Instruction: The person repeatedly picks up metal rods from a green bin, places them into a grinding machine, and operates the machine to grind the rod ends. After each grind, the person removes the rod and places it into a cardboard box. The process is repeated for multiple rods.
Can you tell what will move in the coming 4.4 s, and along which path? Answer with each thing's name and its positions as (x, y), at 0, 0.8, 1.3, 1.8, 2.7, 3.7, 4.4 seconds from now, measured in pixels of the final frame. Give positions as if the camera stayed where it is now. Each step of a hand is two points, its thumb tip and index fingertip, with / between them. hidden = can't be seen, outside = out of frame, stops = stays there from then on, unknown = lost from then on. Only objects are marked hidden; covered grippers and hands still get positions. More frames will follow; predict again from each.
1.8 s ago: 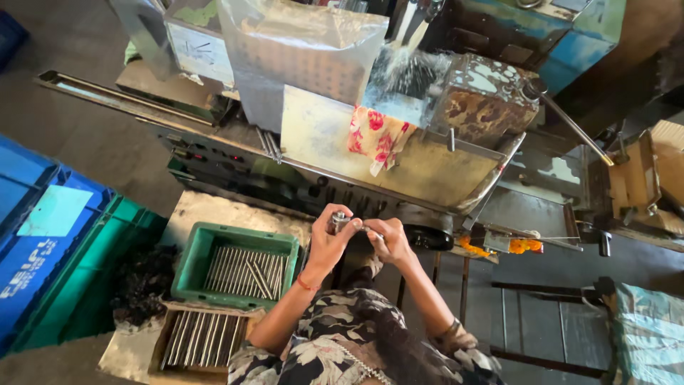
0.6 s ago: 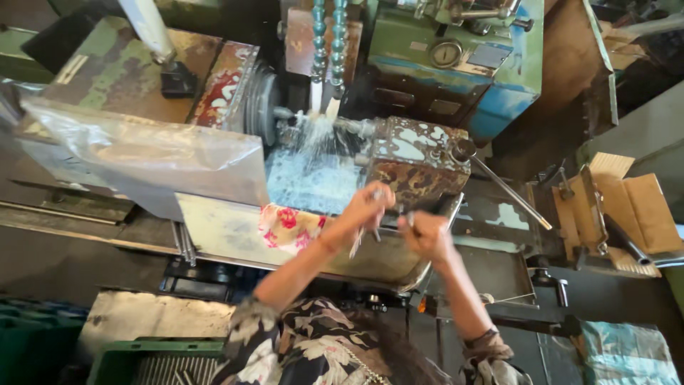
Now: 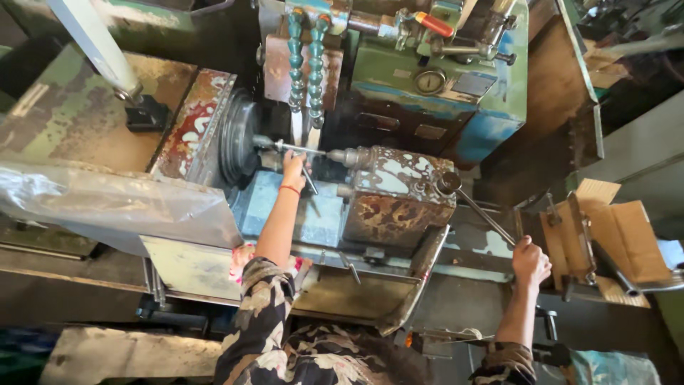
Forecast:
steel rod: (307, 176) (320, 153) (311, 159) (300, 154) (301, 151) stops
steel rod: (301, 149) (313, 154) (305, 161) (294, 157) (296, 154) (264, 217) (185, 328)
ring-shaped metal clamp with screw: (294, 155) (300, 139) (291, 147) (278, 148) (279, 146) (279, 145) hidden
ring-shaped metal clamp with screw: (280, 145) (291, 143) (283, 147) (272, 150) (273, 148) (259, 220) (167, 350)
left hand: (307, 146)/(299, 140) (320, 144)/(304, 135) (313, 148)/(294, 140) (304, 144)/(279, 139) (303, 141)/(278, 135) (283, 212)/(280, 224) (201, 309)/(196, 326)
right hand: (526, 230)/(526, 246) (534, 237)/(528, 249) (543, 232)/(538, 245) (543, 230)/(537, 244) (529, 242)/(526, 254) (450, 338)/(445, 331) (247, 311)/(243, 320)

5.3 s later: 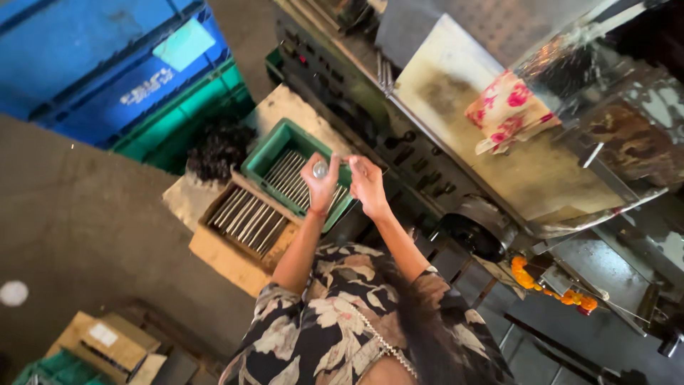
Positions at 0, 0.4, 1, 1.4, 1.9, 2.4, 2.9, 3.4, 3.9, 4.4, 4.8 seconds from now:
steel rod: (320, 169) (322, 161) (341, 196) hidden hidden hidden hidden hidden hidden hidden hidden
steel rod: hidden hidden hidden hidden hidden (261, 224) (353, 180) (381, 187) (364, 200) (389, 194) (380, 204)
ring-shaped metal clamp with screw: (322, 168) (324, 160) (417, 167) (438, 199) (428, 210) (409, 201) (384, 173) (386, 184) (380, 174) (392, 189) (398, 180)
left hand: (338, 154)/(326, 172) (343, 145)/(337, 163) (349, 195)/(346, 187) (271, 224)/(273, 222) (266, 233)/(269, 242) (271, 227)/(274, 229) (357, 179)/(356, 182) (390, 189)/(388, 177) (394, 179)/(388, 178) (412, 199)/(404, 193) (413, 187)/(410, 184)
right hand: (354, 159)/(345, 162) (354, 162)/(355, 156) (447, 182)/(442, 178) (463, 215)/(459, 211) (453, 225)/(448, 220) (433, 214)/(429, 209) (407, 186)/(404, 180) (411, 197)/(401, 194) (406, 196)/(408, 194) (415, 210)/(415, 202) (417, 206)/(408, 209)

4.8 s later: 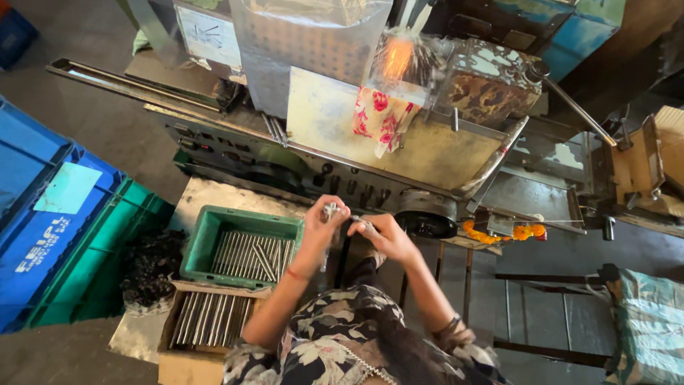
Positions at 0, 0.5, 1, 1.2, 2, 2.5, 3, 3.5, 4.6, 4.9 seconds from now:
steel rod: (326, 240) (335, 249) (326, 255) (308, 264) (334, 189) (409, 86) (402, 77) (399, 79) (414, 46) (407, 53)
ring-shaped metal clamp with screw: (331, 211) (338, 216) (324, 224) (304, 233) (335, 156) (398, 67) hidden hidden (397, 35) (389, 46)
long metal lever: (578, 110) (578, 110) (578, 110) (578, 110) (578, 110) (578, 110) (566, 121) (565, 122) (570, 120) (571, 118)
left hand: (346, 210)/(342, 209) (355, 215)/(348, 215) (334, 221)/(331, 222) (301, 222)/(300, 227) (331, 160)/(326, 162) (400, 66)/(394, 73) (388, 57)/(381, 60) (382, 59)/(382, 58) (403, 54)/(389, 47) (396, 56)/(382, 54)
right hand: (358, 224)/(353, 231) (367, 233)/(373, 246) (344, 240)/(342, 248) (362, 205)/(359, 205) (377, 155)/(376, 168) (566, 139)/(560, 139) (588, 156)/(585, 171) (598, 158)/(592, 178) (607, 154)/(601, 173) (609, 153)/(602, 171)

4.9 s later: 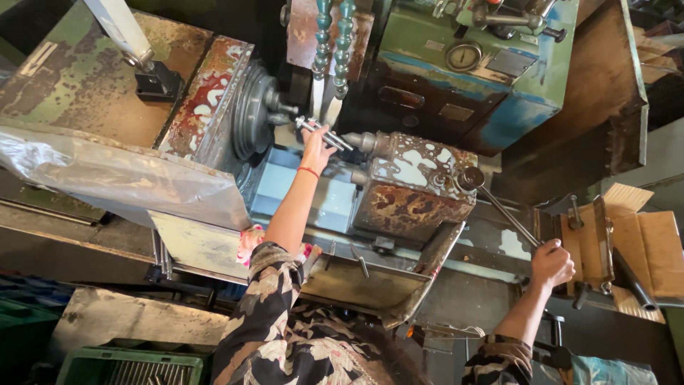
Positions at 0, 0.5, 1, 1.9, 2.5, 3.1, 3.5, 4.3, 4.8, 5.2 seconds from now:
steel rod: (324, 138) (308, 136) (309, 134) (306, 138) (250, 218) (181, 321) (156, 361) (168, 372) (156, 371) (193, 342)
steel rod: (331, 135) (315, 132) (318, 130) (318, 128) (318, 128) (318, 128) hidden hidden hidden hidden
ring-shaped metal clamp with screw: (301, 123) (284, 131) (285, 130) (286, 126) (251, 212) (183, 320) (161, 355) (171, 366) (156, 371) (178, 336)
ring-shaped metal clamp with screw: (312, 123) (295, 124) (295, 124) (295, 121) (295, 121) hidden hidden hidden hidden hidden
left hand: (329, 121)/(316, 115) (315, 120)/(295, 115) (311, 117)/(295, 116) (310, 99)/(297, 101) (266, 217)/(267, 228) (198, 302)/(194, 312) (177, 334)/(176, 350) (186, 347)/(174, 367) (167, 343)/(170, 365) (202, 340)/(206, 336)
right hand: (560, 233)/(554, 248) (561, 233)/(554, 247) (541, 245)/(538, 257) (527, 280)/(524, 285) (451, 324)/(444, 330) (220, 312)/(220, 316) (196, 326)/(199, 338) (204, 332)/(205, 344) (180, 349)/(179, 345) (203, 328)/(204, 320)

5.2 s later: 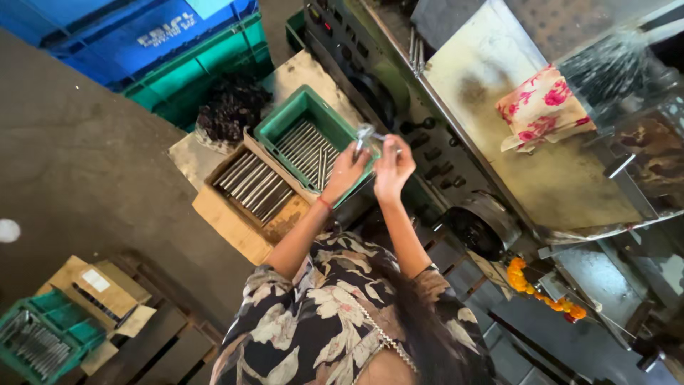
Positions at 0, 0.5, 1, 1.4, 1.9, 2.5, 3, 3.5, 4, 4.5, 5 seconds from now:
steel rod: (358, 149) (340, 172) hidden hidden hidden hidden hidden hidden hidden hidden hidden
steel rod: hidden hidden hidden (288, 208) (358, 159) (393, 169) (391, 155) (397, 176) (396, 199) (400, 199) (369, 192)
ring-shaped metal clamp with screw: (366, 133) (412, 182) (421, 210) (405, 204) (392, 165) (399, 161) (394, 153) (400, 173) (425, 174) (425, 176) (397, 160)
left hand: (368, 151)/(366, 153) (356, 181)/(353, 174) (270, 204)/(269, 207) (297, 198)/(302, 206) (362, 164)/(362, 171) (400, 170)/(402, 154) (409, 164)/(403, 155) (419, 184)/(413, 178) (433, 184)/(431, 182) (440, 187)/(434, 184) (394, 154)/(389, 158)
right hand: (388, 140)/(388, 135) (432, 194)/(433, 189) (438, 222)/(440, 219) (422, 217)/(424, 212) (410, 180)/(411, 175) (422, 181)/(418, 175) (415, 178)/(412, 181) (420, 196)/(424, 188) (423, 212)/(413, 216) (435, 210)/(419, 219) (412, 191)/(427, 204)

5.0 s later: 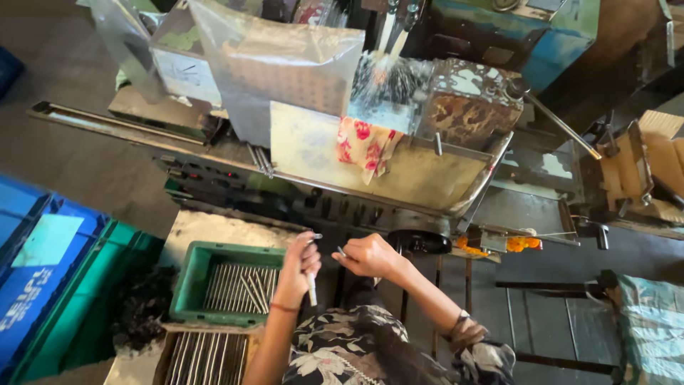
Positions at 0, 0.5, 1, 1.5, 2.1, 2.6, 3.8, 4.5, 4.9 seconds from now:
steel rod: (310, 281) (276, 235) (377, 131) (373, 113) (368, 113) (373, 104) (368, 87) (370, 83) (373, 82)
ring-shaped metal clamp with screw: (312, 238) (263, 208) (377, 99) hidden hidden hidden (351, 82) (348, 78) (350, 74)
long metal lever: (562, 125) (562, 125) (549, 138) (545, 146) (548, 150) (541, 155) (549, 156) (543, 161) (550, 161)
left hand: (306, 237)/(305, 243) (262, 205)/(257, 214) (383, 93)/(379, 92) (368, 77)/(358, 82) (368, 81)/(365, 85) (369, 79)/(361, 76) (369, 78)/(349, 75) (364, 72)/(346, 71) (359, 58)/(349, 65)
right hand: (336, 258)/(356, 258) (466, 173)/(477, 188) (576, 149)/(582, 160) (584, 161)/(580, 176) (587, 160)/(581, 181) (582, 171)/(578, 188) (595, 163)/(591, 176) (582, 177)/(578, 191) (556, 234)/(557, 246)

